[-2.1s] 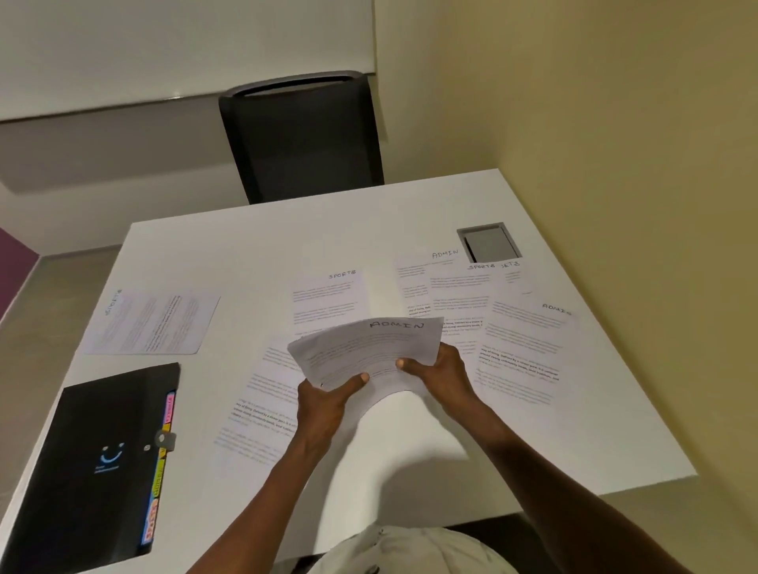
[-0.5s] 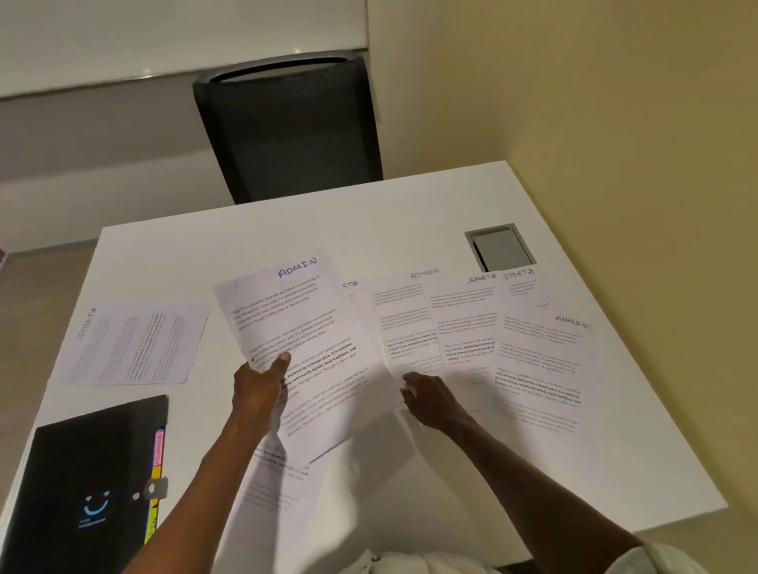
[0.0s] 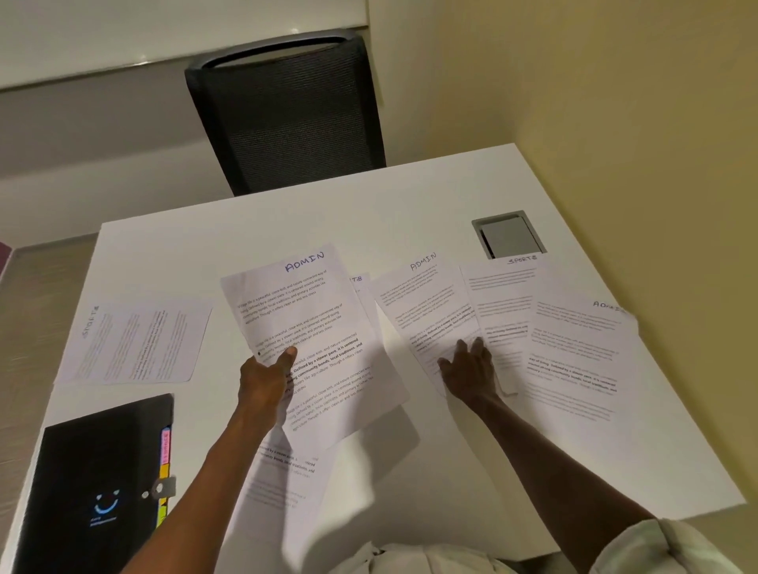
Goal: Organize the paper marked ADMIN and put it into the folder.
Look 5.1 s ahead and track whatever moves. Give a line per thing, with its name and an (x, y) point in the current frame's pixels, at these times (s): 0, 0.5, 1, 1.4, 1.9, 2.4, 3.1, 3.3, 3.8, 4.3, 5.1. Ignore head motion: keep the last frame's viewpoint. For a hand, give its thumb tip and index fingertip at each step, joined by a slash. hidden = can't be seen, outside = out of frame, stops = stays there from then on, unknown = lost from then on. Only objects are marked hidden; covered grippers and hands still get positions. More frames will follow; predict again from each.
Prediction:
stack of ADMIN papers: (315, 348) (324, 345) (310, 352) (283, 359) (308, 366) (296, 381) (394, 397) (396, 407) (403, 400) (429, 397) (465, 366)
sheet marked ADMIN: (431, 322) (411, 330) (416, 355) (422, 344) (370, 350) (352, 455) hidden hidden hidden hidden hidden
left hand: (292, 349)/(283, 349) (300, 343)/(293, 346) (286, 350)/(280, 352) (257, 360)/(250, 356) (290, 356)/(292, 354) (322, 366)/(335, 365) (368, 394)/(355, 370) (375, 407)/(361, 384) (375, 400)/(366, 381) (405, 416)/(394, 399) (444, 375)/(442, 369)
right hand: (442, 359)/(462, 342) (435, 358)/(447, 348) (439, 368)/(467, 349) (451, 342)/(462, 341) (433, 325)/(436, 325) (404, 359)/(413, 337) (428, 397)/(442, 372) (425, 408)/(437, 385) (429, 415)/(441, 392) (455, 428)/(463, 402) (548, 384)/(545, 389)

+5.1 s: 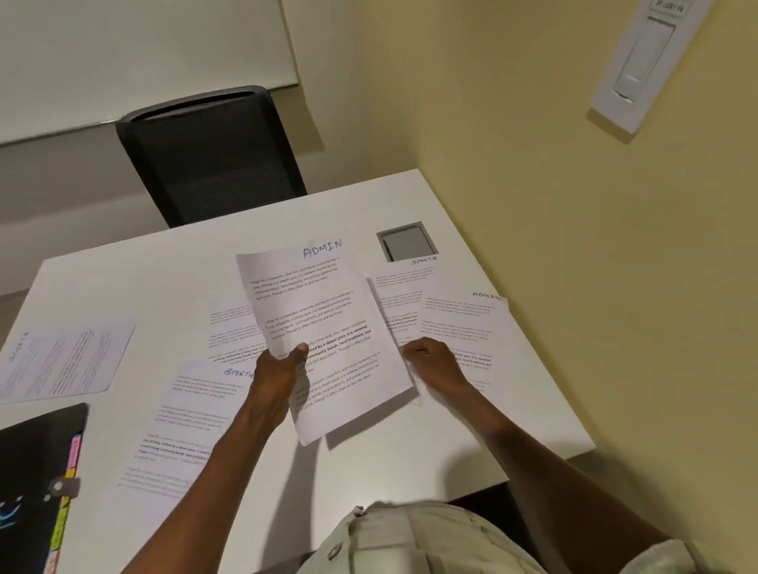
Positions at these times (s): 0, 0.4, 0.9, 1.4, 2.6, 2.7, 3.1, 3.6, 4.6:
stack of ADMIN papers: (326, 338) (316, 347) (308, 355) (309, 355) (361, 341) (364, 338) (355, 313) (366, 358) (355, 362)
sheet marked ADMIN: (462, 343) (462, 343) (460, 355) (459, 346) (377, 336) (372, 337) hidden hidden hidden
left hand: (306, 347)/(306, 342) (295, 358)/(295, 356) (286, 367)/(286, 362) (284, 361)/(282, 358) (320, 335)/(332, 337) (297, 315)/(329, 321) (317, 322)/(323, 315) (317, 353)/(324, 344) (308, 385)/(310, 375)
right hand: (403, 350)/(404, 356) (463, 394)/(507, 387) (478, 399)/(507, 399) (503, 380)/(506, 377) (399, 326)/(398, 304) (395, 331)/(392, 308) (389, 318)/(395, 299) (393, 339)/(397, 319) (381, 369)/(384, 346)

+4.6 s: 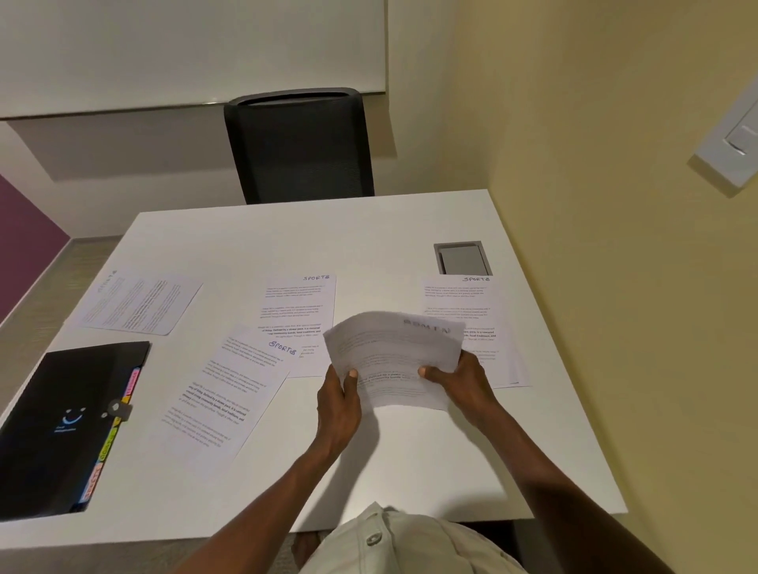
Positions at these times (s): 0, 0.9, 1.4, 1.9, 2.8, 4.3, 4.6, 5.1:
stack of ADMIN papers: (396, 360) (423, 306) (410, 323) (395, 329) (395, 353) (196, 363) (187, 360) (195, 344)
left hand: (348, 370)/(351, 362) (358, 354)/(361, 351) (366, 358)/(360, 344) (355, 328)/(351, 316) (361, 349)/(363, 344) (156, 349)/(168, 341) (133, 345)/(149, 348) (55, 404)/(48, 399)
right hand: (420, 372)/(427, 351) (440, 306)/(450, 292) (430, 326)/(439, 311) (420, 333)/(432, 318) (423, 355)/(428, 341) (216, 357)/(236, 334) (210, 352)/(227, 328) (213, 338)/(233, 324)

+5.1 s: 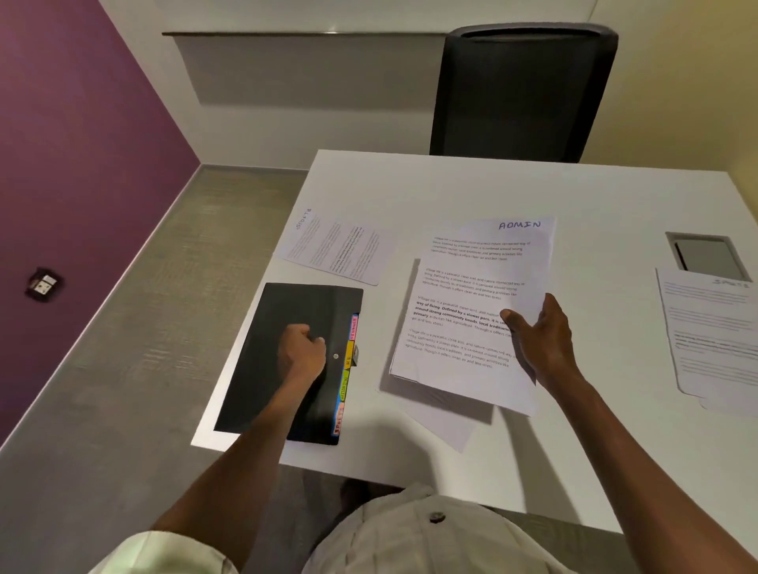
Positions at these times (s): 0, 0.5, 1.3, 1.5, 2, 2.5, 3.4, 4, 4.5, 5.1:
stack of ADMIN papers: (476, 312) (469, 313) (479, 312) (489, 311) (494, 309) (467, 311) (326, 321) (290, 328) (291, 326) (312, 344)
black smiley expanding folder: (291, 361) (291, 361) (291, 358) (291, 359) (292, 358) (294, 356) (287, 351) (291, 341) (292, 341) (293, 349)
left hand: (320, 343)/(320, 339) (358, 357)/(318, 327) (359, 354)/(320, 326) (358, 353)/(327, 332) (356, 346)/(332, 333) (333, 332)/(317, 291) (299, 304)/(282, 267) (285, 296)/(269, 258) (277, 298)/(263, 259) (311, 314)/(303, 274)
right hand: (507, 312)/(524, 300) (497, 315)/(512, 305) (507, 311)/(519, 299) (517, 309)/(531, 297) (524, 307)/(534, 293) (498, 306)/(511, 291) (349, 292)/(350, 292) (299, 292)/(304, 291) (287, 332)/(301, 309) (313, 337)/(332, 321)

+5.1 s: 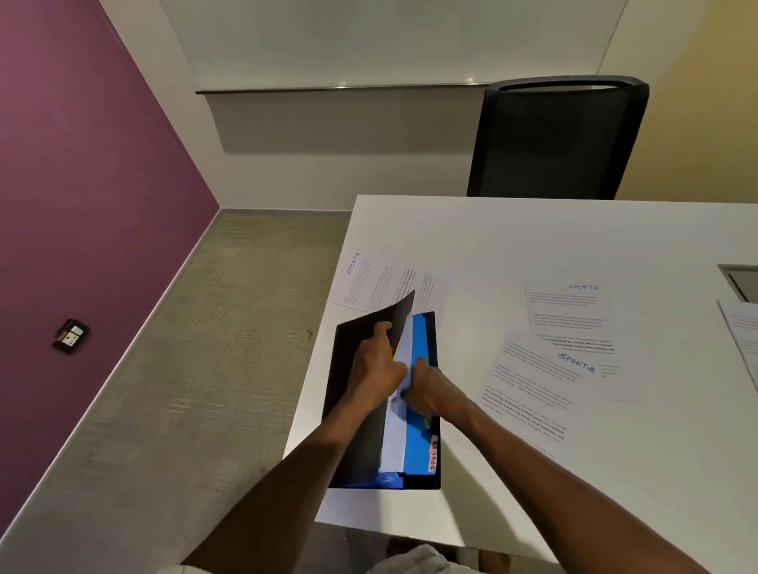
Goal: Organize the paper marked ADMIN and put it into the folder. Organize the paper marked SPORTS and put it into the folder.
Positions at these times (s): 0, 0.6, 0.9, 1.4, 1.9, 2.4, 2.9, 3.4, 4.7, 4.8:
sheet marked SPORTS: (535, 393) (535, 393) (535, 393) (535, 393) (550, 413) (594, 412) (596, 414) (568, 411) (577, 379) (567, 369)
left hand: (398, 365)/(385, 323) (421, 398)/(411, 389) (410, 402)/(402, 390) (440, 377)/(447, 366) (515, 422)/(490, 408) (562, 450)/(541, 447) (564, 469)/(544, 446) (567, 467)/(542, 433) (550, 429)/(509, 406) (540, 395)/(489, 384)
right hand: (401, 390)/(415, 371) (513, 429)/(507, 417) (524, 431)/(516, 421) (551, 440)/(545, 431) (603, 478)/(577, 450) (625, 440)/(645, 438) (619, 442)/(644, 435) (567, 422)/(590, 419) (618, 392)/(618, 397) (606, 382)/(608, 389)

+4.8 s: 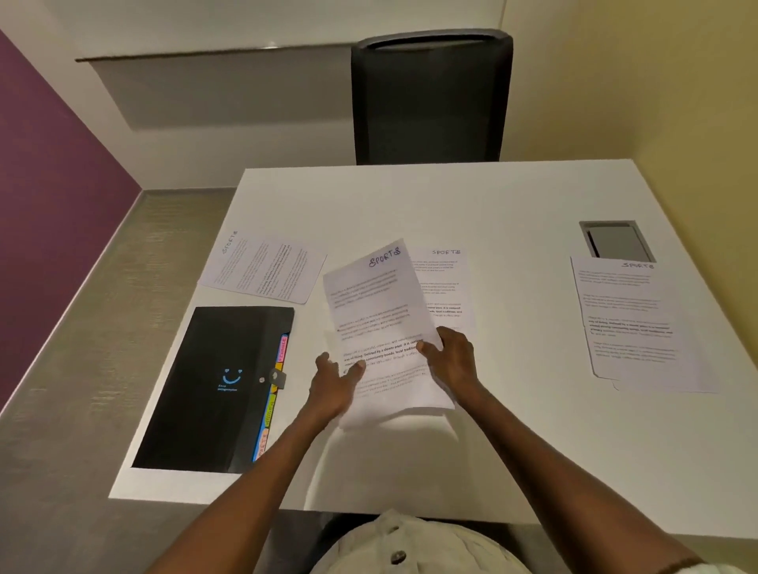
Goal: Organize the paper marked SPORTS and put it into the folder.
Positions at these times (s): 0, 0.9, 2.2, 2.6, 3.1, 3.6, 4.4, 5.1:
sheet marked SPORTS: (383, 334) (272, 303) (224, 269) (224, 271) (238, 262) (278, 274) (383, 336) (338, 321)
sheet marked SPORTS: (263, 266) (263, 266) (329, 271) (332, 275) (314, 212) (356, 291) hidden hidden
left hand: (363, 361)/(329, 353) (244, 303)/(256, 295) (208, 275)/(212, 269) (204, 276)/(207, 269) (214, 261)/(222, 257) (313, 284)/(320, 282) (368, 358)/(352, 341) (318, 330)/(306, 323)
right hand: (421, 343)/(426, 349) (309, 300)/(314, 308) (342, 264)/(367, 252) (345, 272)/(358, 267) (321, 221)/(325, 204) (377, 254)/(406, 257) (413, 346)/(416, 322) (471, 355)/(480, 369)

